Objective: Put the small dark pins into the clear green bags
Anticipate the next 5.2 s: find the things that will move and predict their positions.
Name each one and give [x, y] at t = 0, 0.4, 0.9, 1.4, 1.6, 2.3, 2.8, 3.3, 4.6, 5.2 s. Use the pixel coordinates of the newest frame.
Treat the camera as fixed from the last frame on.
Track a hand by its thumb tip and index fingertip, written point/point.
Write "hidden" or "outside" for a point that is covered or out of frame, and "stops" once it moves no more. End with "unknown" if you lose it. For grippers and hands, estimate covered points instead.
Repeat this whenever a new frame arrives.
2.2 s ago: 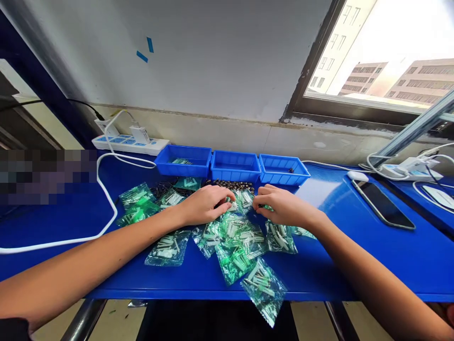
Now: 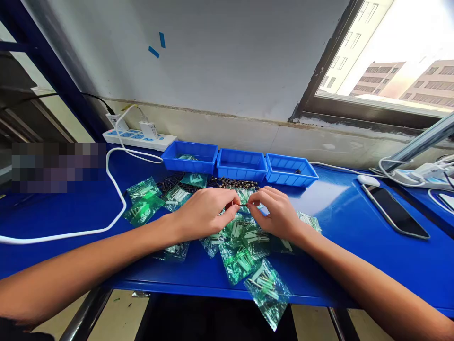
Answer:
left hand: [237, 207]/[235, 212] [241, 225]/[240, 230] [237, 213]/[233, 219] [237, 213]/[239, 217] [237, 214]/[239, 216] [236, 214]/[237, 217] [236, 215]/[237, 218] [236, 214]/[234, 219] [238, 213]/[238, 214] [237, 211]/[240, 211]
right hand: [249, 203]/[250, 209] [248, 205]/[248, 209] [243, 215]/[242, 213] [252, 218]/[252, 219] [251, 217]/[255, 222] [248, 216]/[254, 224] [246, 216]/[253, 223] [245, 214]/[249, 218] [246, 204]/[249, 207] [246, 206]/[246, 210]

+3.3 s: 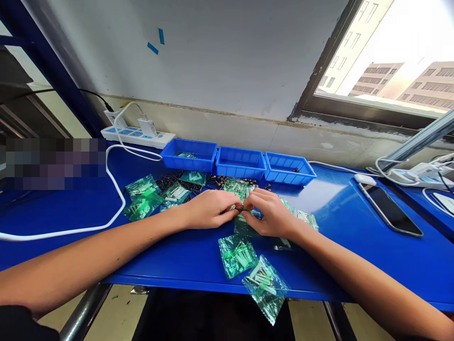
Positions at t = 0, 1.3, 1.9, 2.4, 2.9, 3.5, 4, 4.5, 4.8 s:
small dark pin: [240, 208] [240, 204] [240, 205] [240, 203] [241, 202] [241, 203] [242, 200] [243, 198] [243, 197]
left hand: [235, 212]/[233, 216] [236, 210]/[237, 212] [236, 208]/[239, 209] [235, 206]/[236, 206] stops
right hand: [244, 211]/[247, 215] [244, 201]/[248, 204] [245, 204]/[245, 207] [243, 206]/[242, 206] [242, 202]/[251, 204] [246, 203]/[241, 206] [248, 199]/[244, 201] stops

